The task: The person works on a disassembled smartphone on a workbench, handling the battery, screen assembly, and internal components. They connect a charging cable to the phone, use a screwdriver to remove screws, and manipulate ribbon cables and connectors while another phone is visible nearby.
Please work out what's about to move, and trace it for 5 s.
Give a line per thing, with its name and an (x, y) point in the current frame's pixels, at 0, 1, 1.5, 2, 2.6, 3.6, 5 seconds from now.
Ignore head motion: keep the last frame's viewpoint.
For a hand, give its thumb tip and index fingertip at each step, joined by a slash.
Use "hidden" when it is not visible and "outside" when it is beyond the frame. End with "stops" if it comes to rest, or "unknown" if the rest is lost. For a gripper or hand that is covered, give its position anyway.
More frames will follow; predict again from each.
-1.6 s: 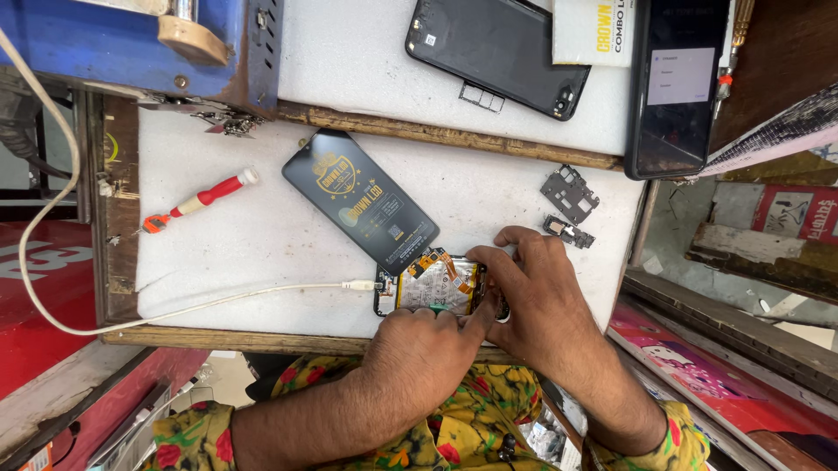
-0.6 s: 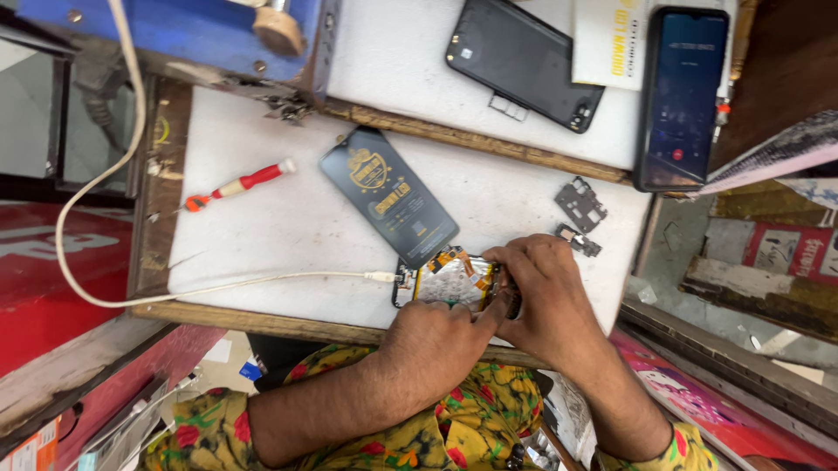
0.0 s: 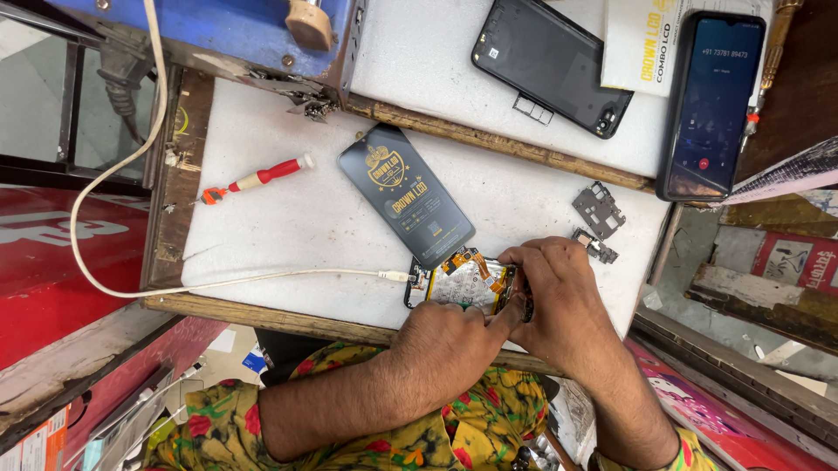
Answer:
left hand: (487, 342)/(505, 304) (486, 342)/(517, 299) (486, 344)/(521, 305) (487, 345)/(523, 301) (488, 344)/(521, 303) (487, 346)/(520, 306) (488, 344)/(506, 299)
right hand: (511, 314)/(506, 257) (540, 305)/(514, 254) (520, 275)/(511, 271) (521, 275)/(507, 267) (518, 274)/(506, 267) (516, 274)/(508, 270) (509, 280)/(511, 233)

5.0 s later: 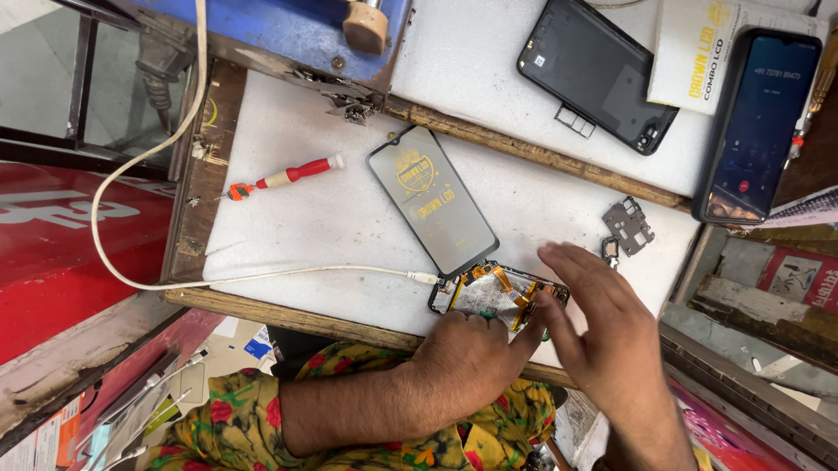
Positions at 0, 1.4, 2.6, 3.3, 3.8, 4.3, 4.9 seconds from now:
replacement LCD screen with gold logo: (433, 201) (421, 218) (427, 218) (421, 215) (421, 215) (421, 215) (438, 228)
left hand: (507, 359)/(528, 315) (513, 356)/(537, 304) (514, 357)/(536, 306) (463, 326)/(466, 269) (458, 323)/(466, 267) (455, 325)/(464, 273) (388, 236)/(472, 198)
right hand: (537, 299)/(542, 252) (459, 236)/(446, 176) (480, 249)/(462, 193) (512, 344)/(553, 293) (508, 341)/(551, 293) stops

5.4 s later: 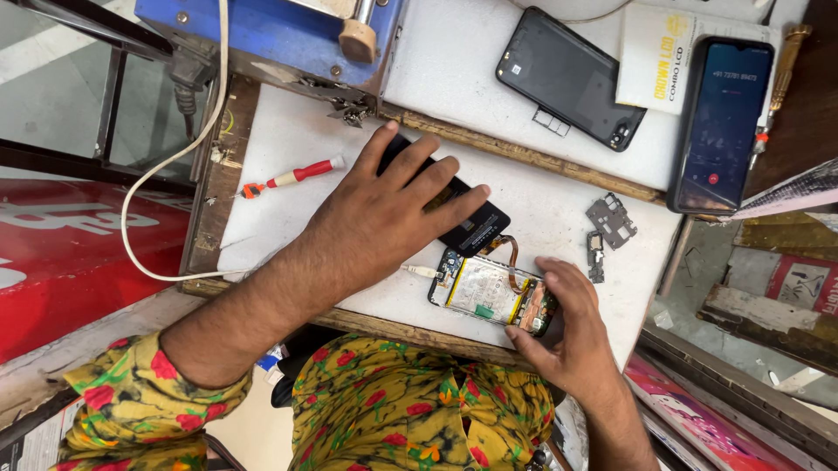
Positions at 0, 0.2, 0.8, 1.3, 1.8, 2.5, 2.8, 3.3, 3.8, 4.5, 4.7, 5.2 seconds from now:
replacement LCD screen with gold logo: (445, 199) (461, 181) (459, 160) (459, 160) (459, 160) (459, 160) (459, 160) (459, 160) (459, 160) (459, 157) (473, 151) (556, 140)
left hand: (432, 217)/(481, 185) (455, 208)/(508, 182) (396, 216)/(433, 169) (430, 232)/(457, 190) (434, 215)/(447, 153) (433, 223)/(442, 160) (430, 236)/(449, 180) (419, 251)/(423, 216) (403, 284)/(404, 264) (459, 198)/(501, 169) (472, 188)/(513, 165) (517, 178)/(574, 153)
right hand: (508, 327)/(545, 274) (506, 321)/(543, 270) (507, 321)/(542, 270) (514, 316)/(547, 267) (517, 313)/(546, 268) (518, 312)/(545, 268) (519, 311)/(544, 268) (522, 309)/(549, 265) (510, 331)/(535, 279) (546, 310)/(580, 261) (553, 309)/(586, 264) (559, 301)/(578, 262)

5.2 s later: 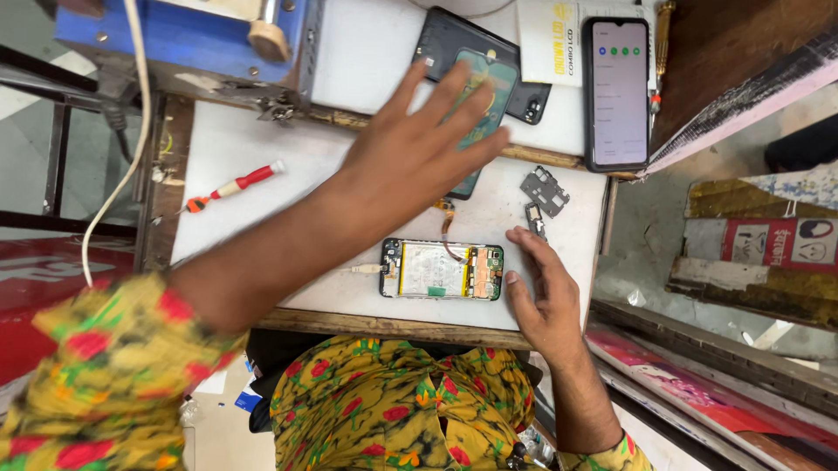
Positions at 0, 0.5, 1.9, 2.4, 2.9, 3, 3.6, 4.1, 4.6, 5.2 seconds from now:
white charging cable: (105, 209) (203, 305) (212, 308) stops
left hand: (446, 164)/(490, 133) (368, 286)/(369, 261) (413, 205)/(411, 173) (420, 196)/(419, 164) (421, 194)/(421, 166) (421, 194)/(420, 167) (426, 188)/(421, 170) (425, 184)/(416, 182) (430, 171)/(424, 175) (442, 163)/(438, 171)
right hand: (511, 276)/(520, 236) (499, 273)/(497, 243) (461, 350)/(480, 274) (424, 364)/(438, 293) (519, 331)/(534, 273) (532, 323)/(545, 267) (477, 273)/(478, 258) (472, 271)/(475, 261) (472, 270)/(474, 261) (478, 262)/(480, 249)

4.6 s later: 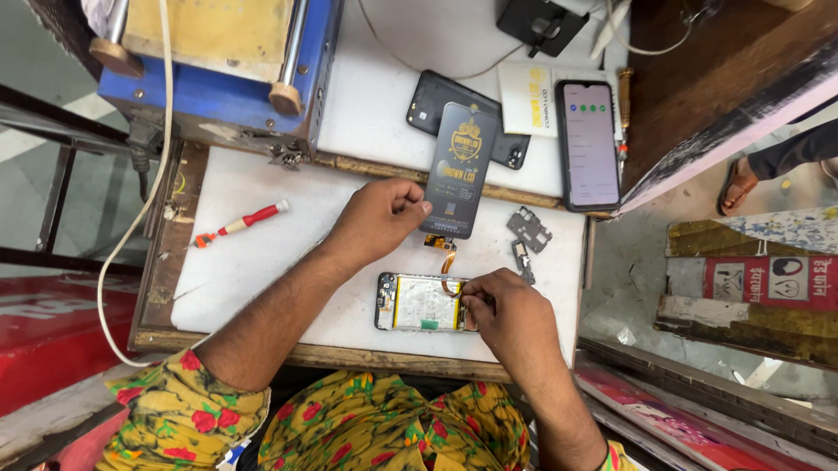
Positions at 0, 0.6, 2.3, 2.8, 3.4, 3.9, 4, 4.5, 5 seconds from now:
replacement LCD screen with gold logo: (460, 170) (469, 167) (436, 90) stops
opened phone body with circuit board: (433, 304) (433, 304) (433, 304) (433, 304) (431, 304) (375, 279) (380, 286) (400, 287) (399, 270)
silver battery with yellow edges: (427, 304) (427, 304) (427, 304) (427, 304) (427, 304) (377, 288) (383, 293) (405, 297) (401, 276)
spare phone frame with blue strips: hidden hidden hidden hidden (595, 303) (451, 294) (447, 290) (450, 278) (452, 276)
black phone stand: (542, 24) (542, 24) hidden hidden (528, 76) stops
left hand: (429, 207)/(424, 210) (440, 200)/(437, 207) (333, 275)/(336, 262) (357, 288)/(362, 273) (422, 341)/(430, 301) (397, 307)/(366, 264) (400, 317)/(376, 273) (403, 340)/(396, 292) (420, 299)/(397, 285)

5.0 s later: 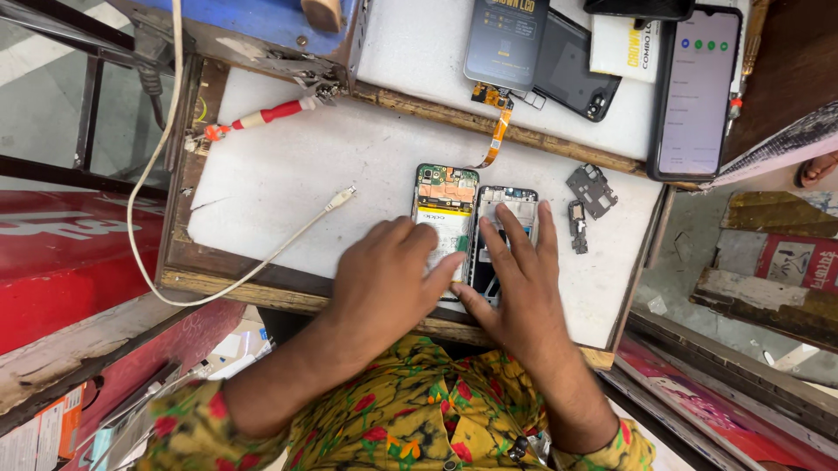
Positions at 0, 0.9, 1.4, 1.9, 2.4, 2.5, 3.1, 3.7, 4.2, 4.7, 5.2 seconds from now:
opened phone body with circuit board: (443, 233) (448, 255) (448, 255) (448, 255) (448, 255) (448, 255) (448, 255) (448, 255) (440, 266) (440, 252) (445, 241)
silver battery with yellow edges: (443, 239) (438, 221) (442, 218) (358, 207) (383, 194) (385, 186) (372, 204) stops
white charging cable: (238, 284) (238, 284) (238, 284) (238, 284) (238, 284) (238, 284) (168, 354) (129, 230) stops
spare phone frame with blue strips: (504, 246) (509, 268) (509, 268) (509, 268) (509, 268) (509, 268) (509, 268) (509, 268) (500, 266) (499, 250) (505, 250)
left hand: (456, 264)/(432, 246) (475, 259)/(450, 250) (467, 243)/(450, 250) (348, 176)/(351, 187) (369, 181)/(348, 114) (372, 173)/(354, 108) (339, 269)/(331, 233) (419, 311)/(423, 274) (405, 318)/(411, 289) (403, 315)/(409, 274) (399, 298)/(403, 273)
right hand: (460, 289)/(485, 220) (458, 291)/(468, 196) (451, 295)/(468, 196) (452, 296)/(474, 202) (414, 368)/(405, 362) (406, 353)/(400, 343) (422, 337)/(419, 317) (479, 363)/(472, 342) (484, 319)/(508, 297) (484, 317)/(507, 297) (484, 319)/(491, 306)

